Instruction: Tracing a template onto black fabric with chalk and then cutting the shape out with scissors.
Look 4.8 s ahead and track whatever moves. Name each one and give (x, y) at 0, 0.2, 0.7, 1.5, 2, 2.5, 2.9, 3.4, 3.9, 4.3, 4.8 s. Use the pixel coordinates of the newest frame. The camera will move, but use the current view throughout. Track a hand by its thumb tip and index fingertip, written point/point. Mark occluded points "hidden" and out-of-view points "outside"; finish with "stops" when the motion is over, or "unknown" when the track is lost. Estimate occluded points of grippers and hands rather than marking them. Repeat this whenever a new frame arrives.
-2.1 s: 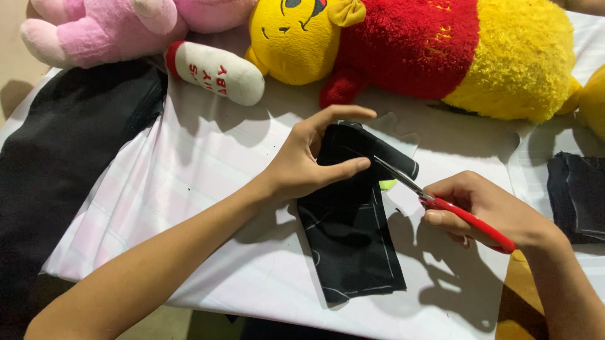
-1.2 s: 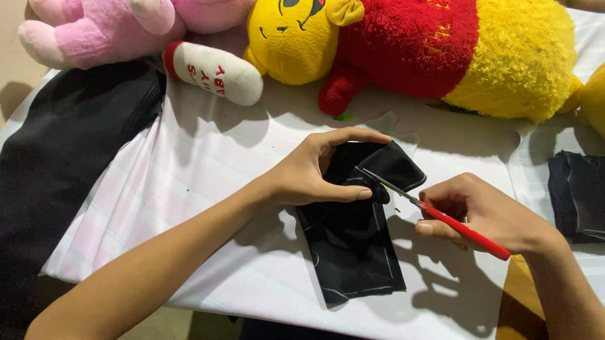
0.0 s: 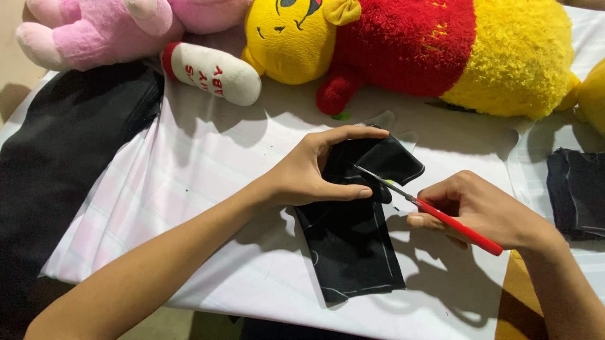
red-handled scissors: (427, 208) (427, 208) (430, 200) (436, 196) (437, 199) (433, 204) (431, 209) (430, 208) stops
left hand: (371, 194)/(386, 135) (371, 195)/(385, 136) (365, 166)/(378, 132) (356, 144)/(365, 118) (362, 156)/(366, 129) (371, 185)/(382, 147) (374, 195)/(388, 154) stops
right hand: (401, 223)/(455, 233) (401, 225)/(455, 232) (404, 211)/(461, 223) (414, 211)/(453, 223) (414, 213)/(453, 226) (410, 220)/(453, 225) (408, 225)/(452, 229) (405, 224)/(450, 231) stops

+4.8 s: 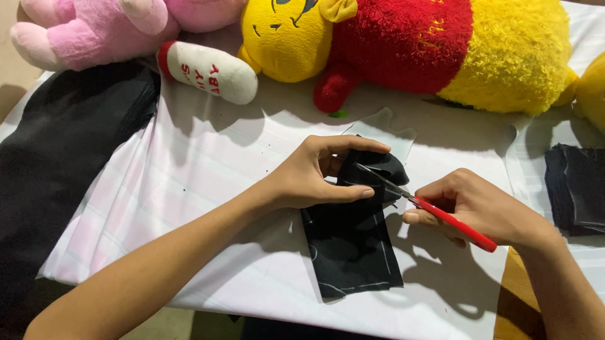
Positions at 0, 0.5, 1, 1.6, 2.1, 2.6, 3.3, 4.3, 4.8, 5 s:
red-handled scissors: (424, 205) (433, 193) (430, 203) (427, 208) (426, 208) (427, 193) (418, 194) stops
left hand: (371, 194)/(387, 152) (358, 151)/(369, 130) (370, 182)/(386, 144) (367, 194)/(389, 155) (368, 188)/(390, 151) (363, 153)/(369, 110) (368, 164)/(375, 114) stops
right hand: (400, 220)/(452, 229) (410, 205)/(453, 223) (406, 219)/(451, 231) (402, 225)/(450, 233) (401, 223)/(451, 233) (403, 204)/(444, 221) (397, 204)/(438, 223) (395, 201)/(436, 228) stops

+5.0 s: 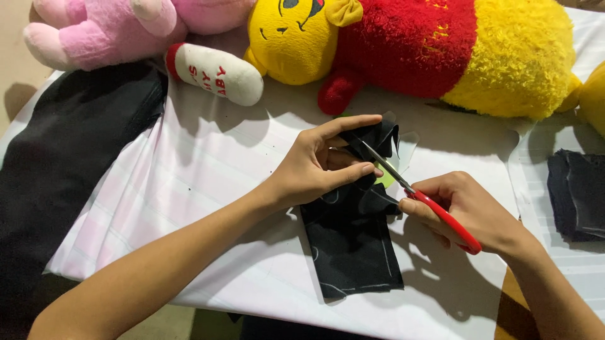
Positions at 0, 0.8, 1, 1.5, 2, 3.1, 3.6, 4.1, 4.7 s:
left hand: (371, 171)/(380, 118) (375, 182)/(385, 125) (376, 183)/(386, 124) (377, 183)/(387, 124) (376, 185)/(387, 125) (368, 159)/(370, 119) (375, 177)/(381, 122) (375, 178)/(379, 122) (377, 185)/(383, 124)

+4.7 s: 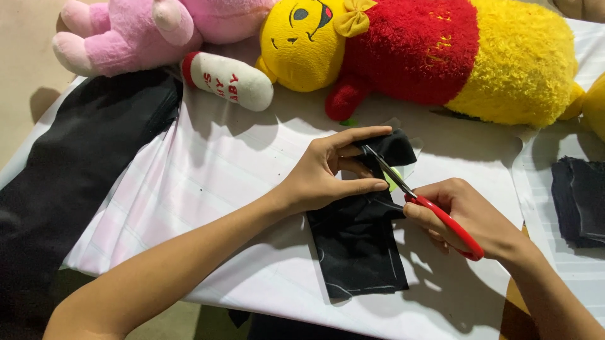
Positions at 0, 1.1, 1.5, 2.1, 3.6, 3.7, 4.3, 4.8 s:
left hand: (383, 188)/(389, 130) (385, 195)/(394, 136) (384, 195)/(392, 134) (373, 155)/(377, 127) (370, 169)/(384, 133) (372, 172)/(385, 138) (373, 178)/(389, 140) (363, 144)/(375, 122)

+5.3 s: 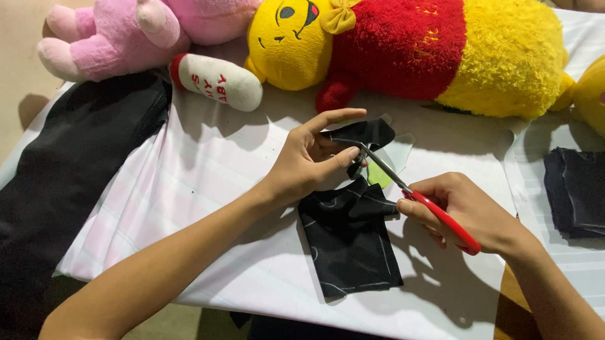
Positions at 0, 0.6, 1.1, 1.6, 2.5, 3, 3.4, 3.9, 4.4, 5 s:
red-handled scissors: (415, 195) (414, 199) (415, 202) (414, 203) (413, 206) stops
left hand: (359, 152)/(364, 114) (359, 161)/(372, 129) (359, 165)/(374, 134) (361, 172)/(378, 141) (362, 180)/(380, 149) (363, 184)/(384, 152) (364, 186)/(385, 154) (364, 190)/(387, 160) (364, 190)/(387, 162) (365, 192)/(388, 165)
right hand: (395, 203)/(435, 227) (392, 204)/(432, 234) (393, 208)/(437, 238) (393, 212)/(434, 233) (391, 214)/(440, 240) (391, 215)/(437, 241) (389, 215)/(440, 240) (390, 216)/(439, 240) (390, 217)/(437, 241) (386, 216)/(440, 245)

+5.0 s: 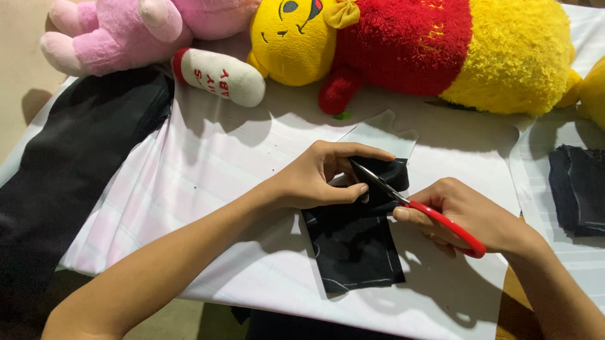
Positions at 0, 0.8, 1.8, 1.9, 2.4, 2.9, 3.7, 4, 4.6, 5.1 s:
red-handled scissors: (414, 205) (414, 205) (431, 163) (440, 156) (485, 141) (474, 147) (469, 142) (459, 144) (439, 154) (427, 155)
left hand: (368, 187)/(391, 160) (365, 190)/(393, 161) (357, 140)/(379, 122) (360, 145)/(386, 126) (363, 144)/(371, 104) (374, 189)/(392, 125) (377, 198)/(392, 150) (379, 179)/(391, 170) (379, 176)/(386, 154) (377, 169)/(382, 152)
right hand: (388, 212)/(443, 242) (388, 212)/(440, 244) (408, 164)/(411, 193) (405, 160)/(411, 198) (432, 155)/(456, 173) (420, 168)/(439, 183) (419, 164)/(427, 161) (413, 163)/(424, 164) (387, 171)/(405, 175) (375, 176)/(388, 178)

